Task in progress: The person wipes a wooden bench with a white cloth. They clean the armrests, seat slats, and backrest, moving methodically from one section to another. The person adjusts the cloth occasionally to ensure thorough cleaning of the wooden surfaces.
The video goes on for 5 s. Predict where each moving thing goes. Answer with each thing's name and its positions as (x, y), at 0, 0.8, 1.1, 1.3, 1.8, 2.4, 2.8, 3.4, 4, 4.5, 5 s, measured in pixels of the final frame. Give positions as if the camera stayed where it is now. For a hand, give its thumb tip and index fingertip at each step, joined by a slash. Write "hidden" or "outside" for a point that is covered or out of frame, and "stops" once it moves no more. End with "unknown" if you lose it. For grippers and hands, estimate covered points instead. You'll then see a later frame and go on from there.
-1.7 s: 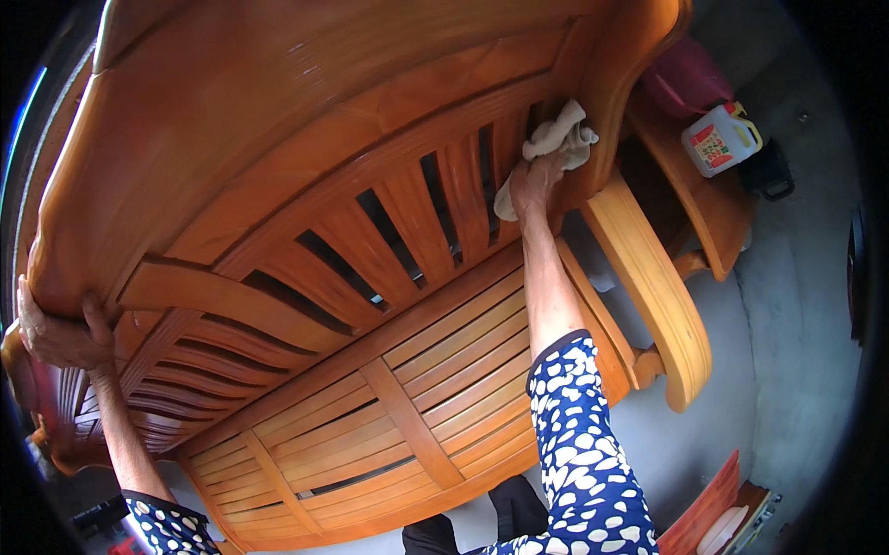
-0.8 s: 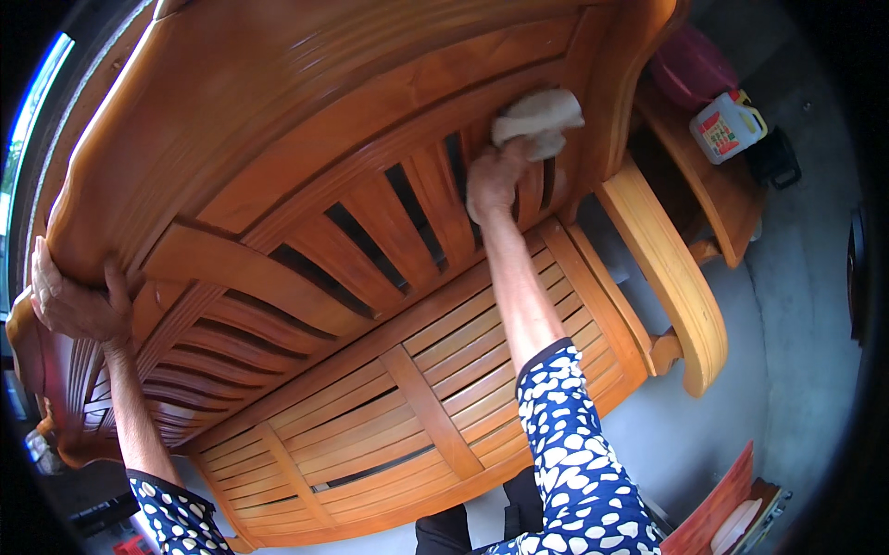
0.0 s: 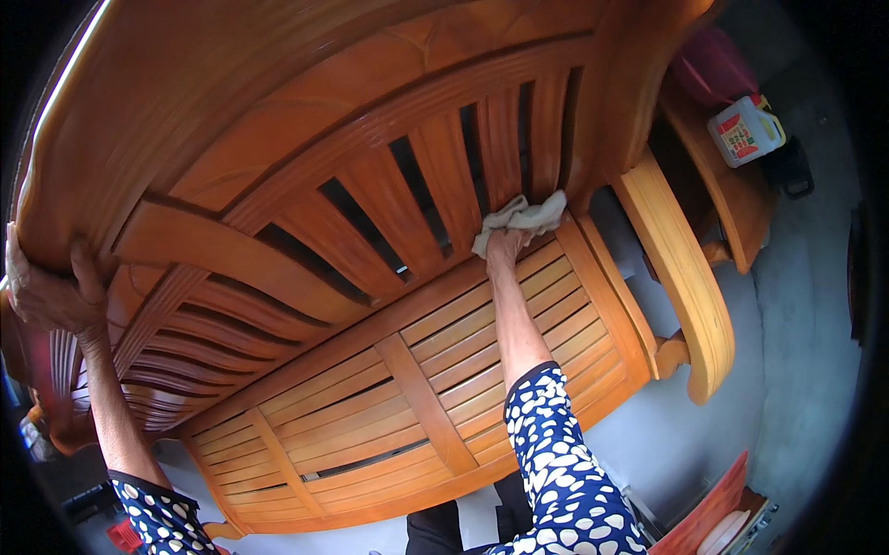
white cloth: (520, 221) (400, 180) (452, 267) (452, 264) (291, 237) (113, 230) (115, 151) (163, 118) (105, 183) (120, 228) (86, 329)
left hand: (73, 233)/(19, 233) (83, 231)/(18, 231) (87, 221)/(22, 222) (85, 219)/(21, 217) (118, 227)/(54, 198) (78, 292)/(21, 274) (99, 294)/(26, 272) (98, 295)/(23, 270) (94, 289)/(33, 271) (80, 305)/(34, 279) (237, 463)/(218, 448)
right hand: (500, 223)/(515, 210) (375, 226)/(406, 188) (439, 270)/(458, 257) (422, 270)/(436, 251) (273, 256)/(283, 228) (118, 270)/(95, 240) (164, 178)/(98, 150) (185, 148)/(146, 107) (131, 216)/(89, 215) (140, 264)/(124, 267) (107, 342)/(95, 350)

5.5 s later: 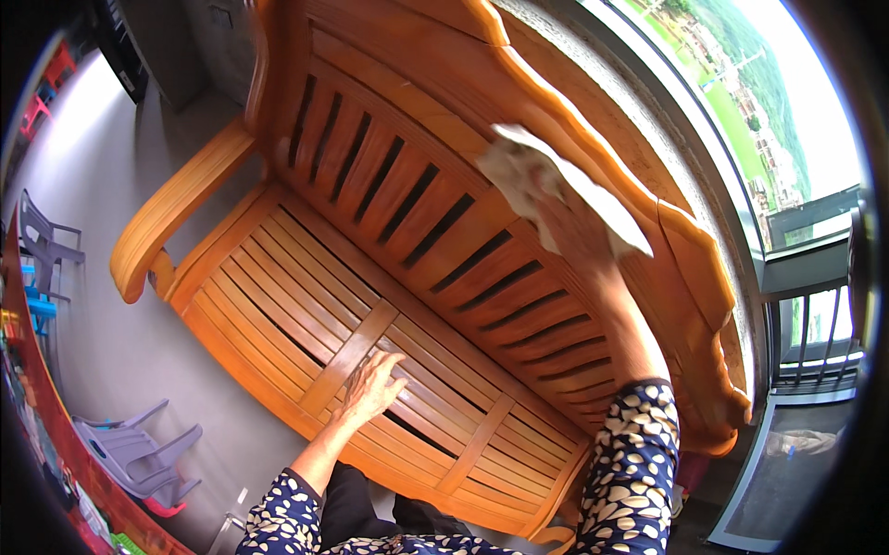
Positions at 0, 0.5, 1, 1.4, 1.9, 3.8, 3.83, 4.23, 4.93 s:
white cloth: (558, 187) (497, 138) (489, 169) (576, 265) (596, 278) (487, 218) (486, 221) (392, 141) (380, 198)
left hand: (403, 383)/(399, 358) (362, 384)/(358, 361) (361, 399)/(355, 377) (403, 427)/(399, 406) (403, 443)/(401, 423) (301, 388)/(298, 368) (304, 391)/(300, 371) (299, 398)/(297, 379) (275, 362)/(272, 343)
right hand: (550, 216)/(534, 196) (494, 167)/(472, 145) (487, 195)/(465, 176) (574, 288)/(562, 274) (594, 294)/(586, 282) (487, 235)/(472, 220) (485, 237)/(470, 222) (388, 155)/(374, 144) (385, 220)/(372, 215)

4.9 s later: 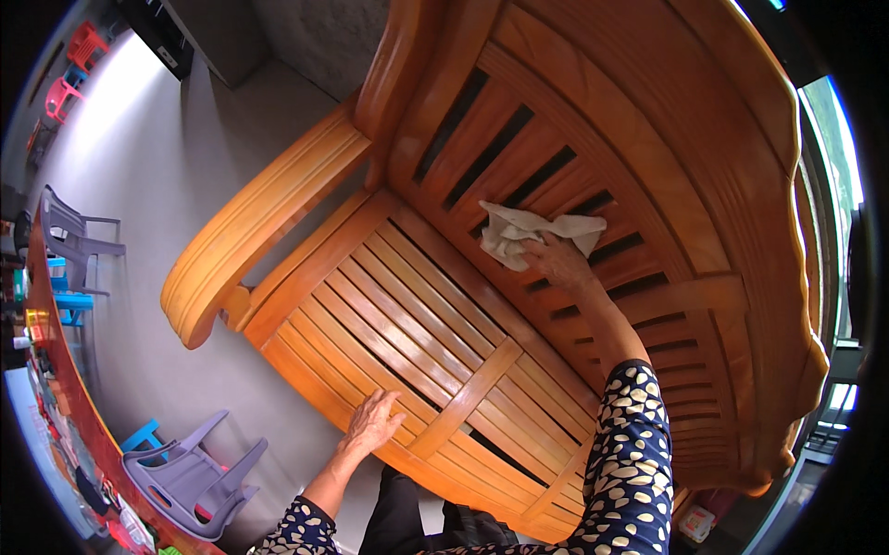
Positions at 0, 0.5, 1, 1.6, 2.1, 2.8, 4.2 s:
white cloth: (535, 233) (529, 192) (492, 104) (476, 220) (591, 334) (729, 357) (735, 445)
left hand: (401, 416)/(395, 393) (279, 310)/(255, 264) (272, 308)/(237, 252) (265, 314)/(232, 252) (269, 341)/(249, 290) (463, 384)/(472, 345) (762, 401)/(797, 409)
right hand: (539, 261)/(523, 252) (532, 215)/(516, 203) (471, 117)/(459, 107) (471, 257)/(470, 252) (585, 354)/(583, 352) (724, 371)/(725, 361) (736, 447)/(740, 447)

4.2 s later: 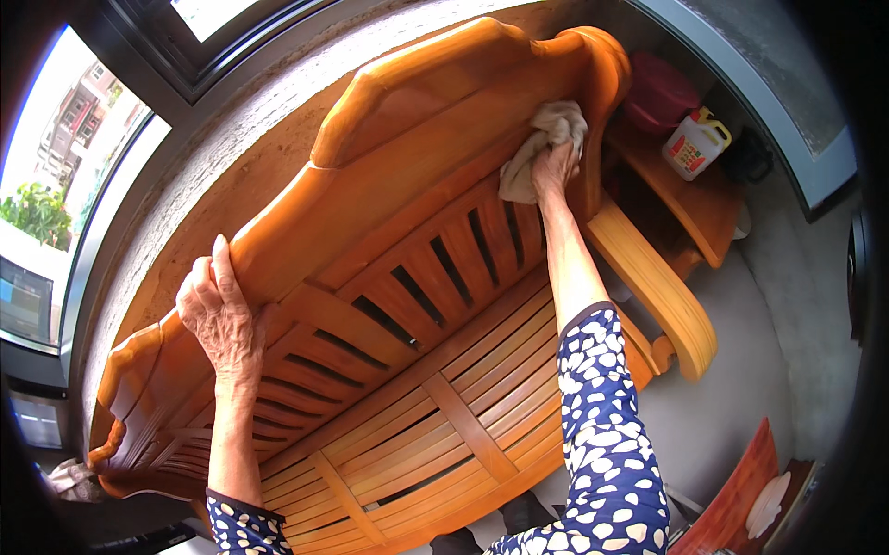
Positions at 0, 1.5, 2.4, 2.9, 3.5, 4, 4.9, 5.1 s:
white cloth: (543, 148) outside (664, 532) (688, 518) (720, 418) (690, 346) (636, 273) (660, 296)
gray-framed hinged window screen: (771, 76) (771, 76) hidden outside outside outside (706, 16) (706, 16)
left hand: (266, 304)/(222, 241) (381, 442)/(359, 398) (800, 175)/(786, 77) (777, 120)/(771, 59) unknown
right hand: (545, 149)/(554, 131) outside (676, 531)/(681, 527) (699, 520)/(705, 510) (730, 421)/(736, 411) (685, 355)/(694, 339) (624, 293)/(622, 266) (646, 313)/(646, 291)

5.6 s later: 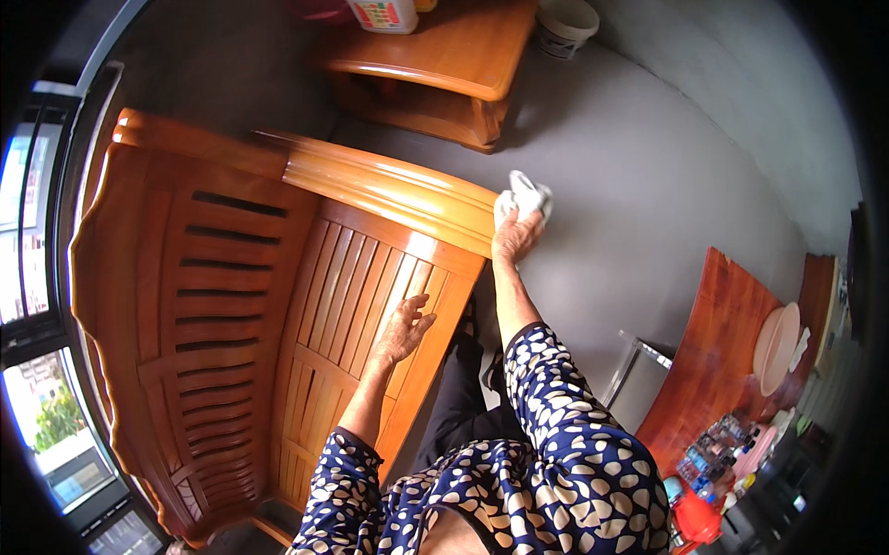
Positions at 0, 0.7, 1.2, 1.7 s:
white cloth: (524, 204) (486, 229) (470, 208) (392, 192)
left hand: (425, 319)/(415, 299) (428, 269)/(402, 246) (413, 248)/(392, 246) (446, 271)/(417, 244)
right hand: (492, 214)/(511, 209) (476, 241)/(481, 229) (462, 233)/(456, 214) (379, 211)/(366, 202)

